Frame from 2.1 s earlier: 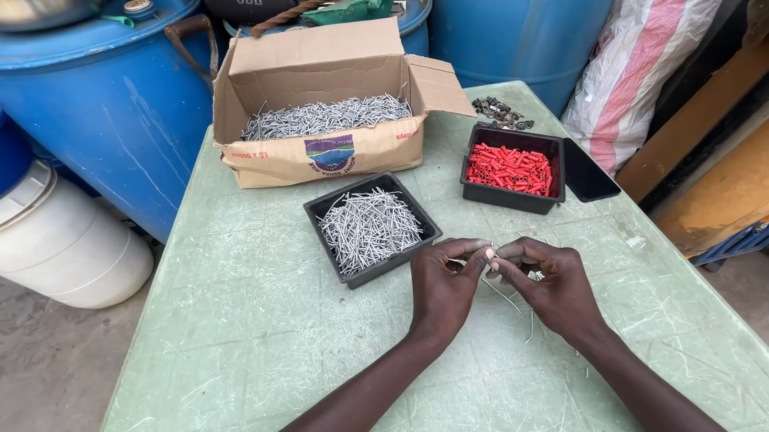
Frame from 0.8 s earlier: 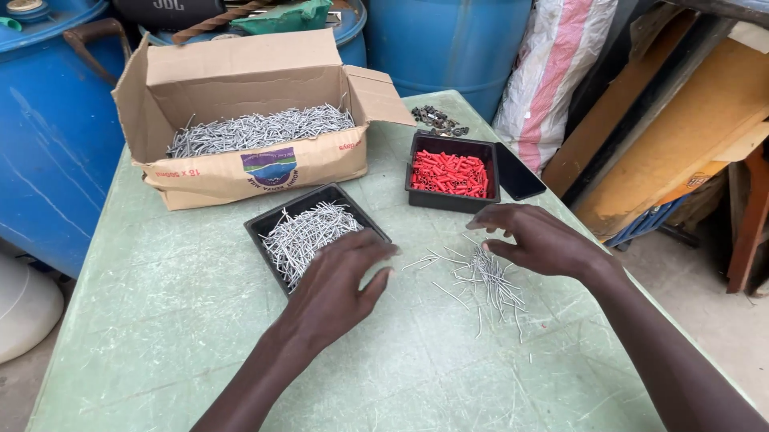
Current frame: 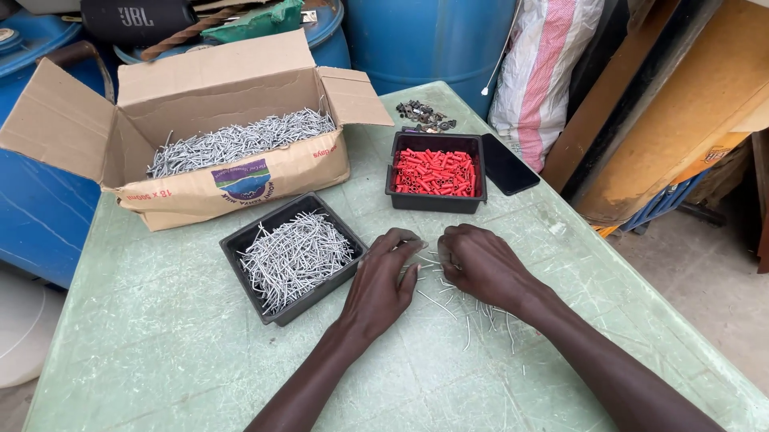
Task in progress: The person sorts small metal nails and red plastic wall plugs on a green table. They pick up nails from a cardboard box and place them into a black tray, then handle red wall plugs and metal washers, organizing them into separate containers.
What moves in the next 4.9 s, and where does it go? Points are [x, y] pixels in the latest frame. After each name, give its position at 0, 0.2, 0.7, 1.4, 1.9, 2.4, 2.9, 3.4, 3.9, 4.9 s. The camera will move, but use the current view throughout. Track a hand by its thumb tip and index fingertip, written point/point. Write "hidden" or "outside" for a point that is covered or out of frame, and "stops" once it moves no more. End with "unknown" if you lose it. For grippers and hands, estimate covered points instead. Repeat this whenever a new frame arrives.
short grey wire piece: [431, 259] [438, 253] [439, 253] [442, 230] [432, 226] [435, 246] [434, 246] [429, 244] [450, 255] [446, 254]
left hand: [417, 266]/[426, 249] [429, 264]/[431, 253] [437, 258]/[432, 266] [439, 241]/[444, 262] [430, 235]/[436, 232] [428, 241]/[432, 238] [430, 242]/[431, 241] [427, 245]/[434, 244] [442, 263]/[456, 264] [446, 270]/[454, 270]
right hand: [450, 268]/[455, 268] [456, 260]/[457, 265] [452, 250]/[453, 250] [453, 228]/[449, 238] [428, 255]/[428, 216] [440, 251]/[437, 240] [442, 255]/[428, 248] [438, 255]/[433, 244] [468, 253]/[468, 260] [448, 249]/[454, 253]

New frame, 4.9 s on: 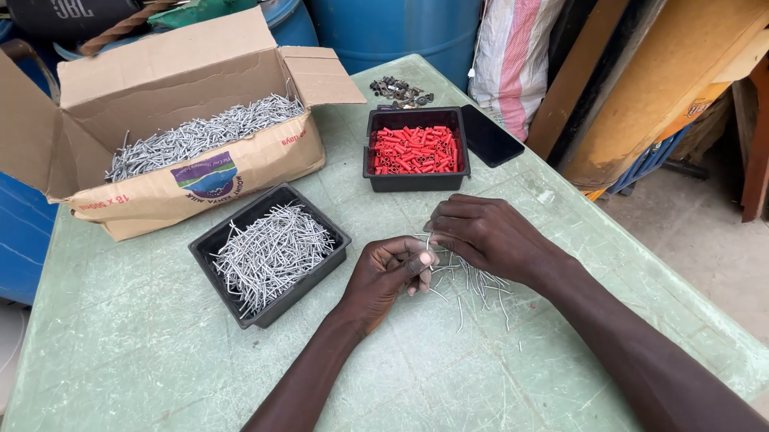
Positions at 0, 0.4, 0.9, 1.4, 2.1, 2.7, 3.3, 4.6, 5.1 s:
short grey wire piece: [429, 240] [425, 239] [420, 235] [417, 233] [445, 248] [439, 247] [447, 260] [421, 241] [411, 230]
left hand: [430, 256]/[438, 256] [434, 252]/[435, 259] [422, 243]/[425, 241] [409, 245]/[419, 240] [440, 255]/[447, 254] [433, 253]/[445, 268] [441, 262]/[452, 278] [414, 246]/[429, 256] [407, 236]/[411, 224]
right hand: [429, 235]/[437, 238] [426, 235]/[443, 247] [427, 242]/[419, 238] [431, 236]/[422, 243] [451, 247]/[438, 253] [438, 248]/[442, 259] [449, 257]/[456, 268] [428, 238]/[425, 250] [416, 236]/[415, 230]

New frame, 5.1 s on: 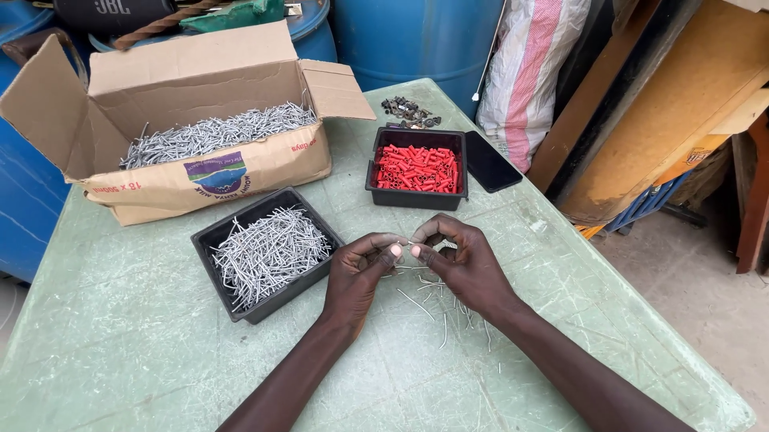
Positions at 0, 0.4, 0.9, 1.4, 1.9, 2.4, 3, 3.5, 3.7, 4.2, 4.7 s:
short grey wire piece: [406, 244] [409, 251] [365, 295] [369, 293] hidden hidden hidden hidden hidden hidden hidden
short grey wire piece: hidden hidden hidden hidden hidden hidden [246, 228] [280, 203] [288, 213] [333, 240] [332, 226]
left hand: [402, 249]/[406, 239] [392, 242]/[402, 235] [361, 217]/[406, 215] [227, 133]/[295, 118] [84, 93]/[160, 69] [68, 87]/[135, 57] [133, 104]/[181, 88] [265, 223]/[273, 210] [271, 231]/[286, 223] [321, 246]/[330, 261] [319, 242]/[330, 234]
right hand: [410, 250]/[410, 245] [413, 248]/[411, 247] [376, 293]/[375, 297] [374, 292]/[380, 292] [277, 241]/[265, 233] [246, 288]/[237, 280] [241, 234]/[246, 240] [284, 203]/[282, 200] [298, 220]/[298, 182] [339, 232]/[344, 231] [341, 233]/[342, 242]

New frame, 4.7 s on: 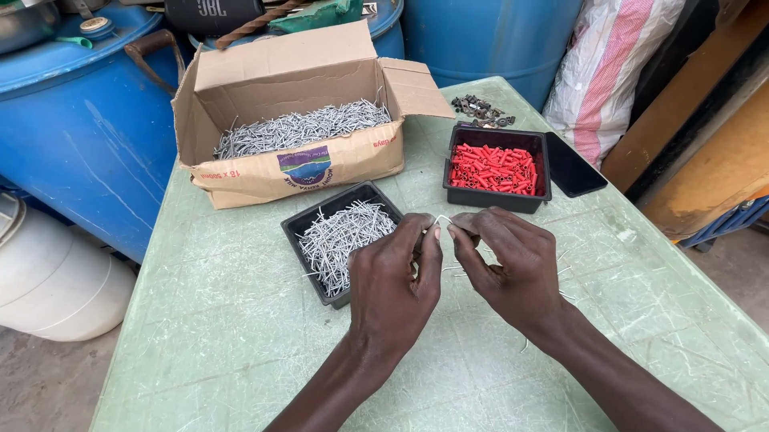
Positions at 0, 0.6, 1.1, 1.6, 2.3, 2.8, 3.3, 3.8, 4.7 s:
short grey wire piece: [441, 217] [452, 224] [441, 218] [432, 220] [434, 225] [444, 243] [439, 232] [427, 235] [456, 262]
left hand: [430, 231]/[439, 225] [445, 231]/[451, 222] [440, 226]/[445, 220] [430, 223]/[433, 217] [431, 228]/[441, 225] [430, 250]/[447, 249] [423, 240]/[431, 249] [420, 239]/[414, 256] [442, 268]/[432, 290]
right hand: [448, 225]/[450, 233] [464, 219]/[455, 220] [447, 230]/[441, 209] [436, 233]/[432, 217] [440, 239]/[437, 225] [471, 226]/[459, 239] [455, 228]/[451, 231] [437, 250]/[434, 254] [462, 247]/[457, 262]

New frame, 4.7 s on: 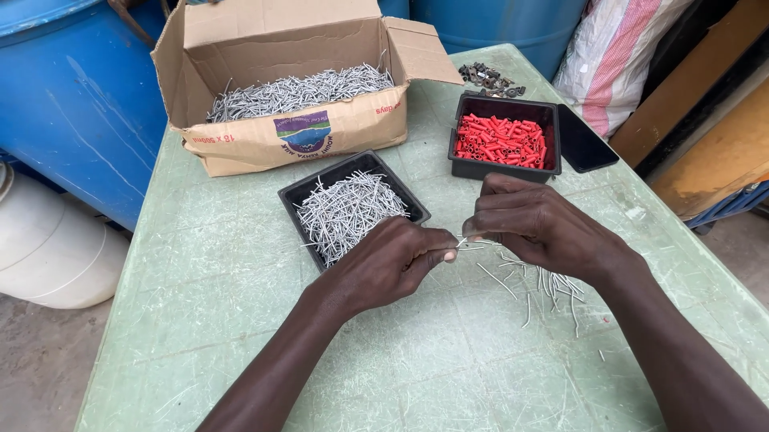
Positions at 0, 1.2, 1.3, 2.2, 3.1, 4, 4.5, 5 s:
left hand: [448, 248]/[437, 271] [429, 206]/[437, 187] [429, 205]/[437, 186] [229, 96]/[243, 66] [315, 206]/[324, 181] [301, 225]/[312, 193] [310, 226]/[319, 197] [310, 228]/[317, 197]
right hand: [470, 227]/[464, 243] [428, 221]/[424, 219] [431, 225]/[427, 214] [362, 207]/[350, 201] [361, 175]/[354, 174] [371, 188]/[368, 187] [366, 190]/[367, 189] [354, 201]/[355, 198]

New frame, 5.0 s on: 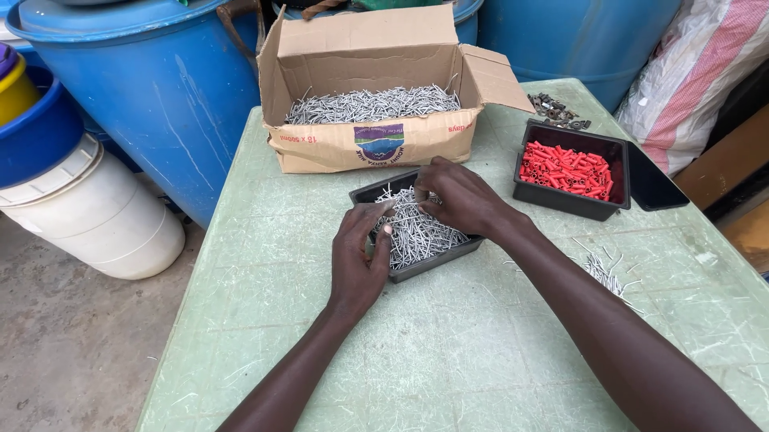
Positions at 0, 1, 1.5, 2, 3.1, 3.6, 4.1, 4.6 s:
short grey wire piece: hidden [493, 204] [512, 268] [520, 250] [538, 313] [524, 263] [531, 261] [521, 264]
left hand: [385, 228]/[395, 199] [487, 207]/[499, 210] [496, 269]/[504, 281] [503, 250]/[505, 267] [530, 309]/[520, 316] [509, 258]/[508, 273] [522, 255]/[516, 282] [517, 262]/[479, 280]
right hand: [420, 209]/[422, 207] [496, 204]/[495, 209] [530, 270]/[498, 270] [522, 247]/[522, 262] [550, 317]/[544, 328] [528, 262]/[525, 275] [535, 259]/[533, 277] [522, 268]/[525, 285]

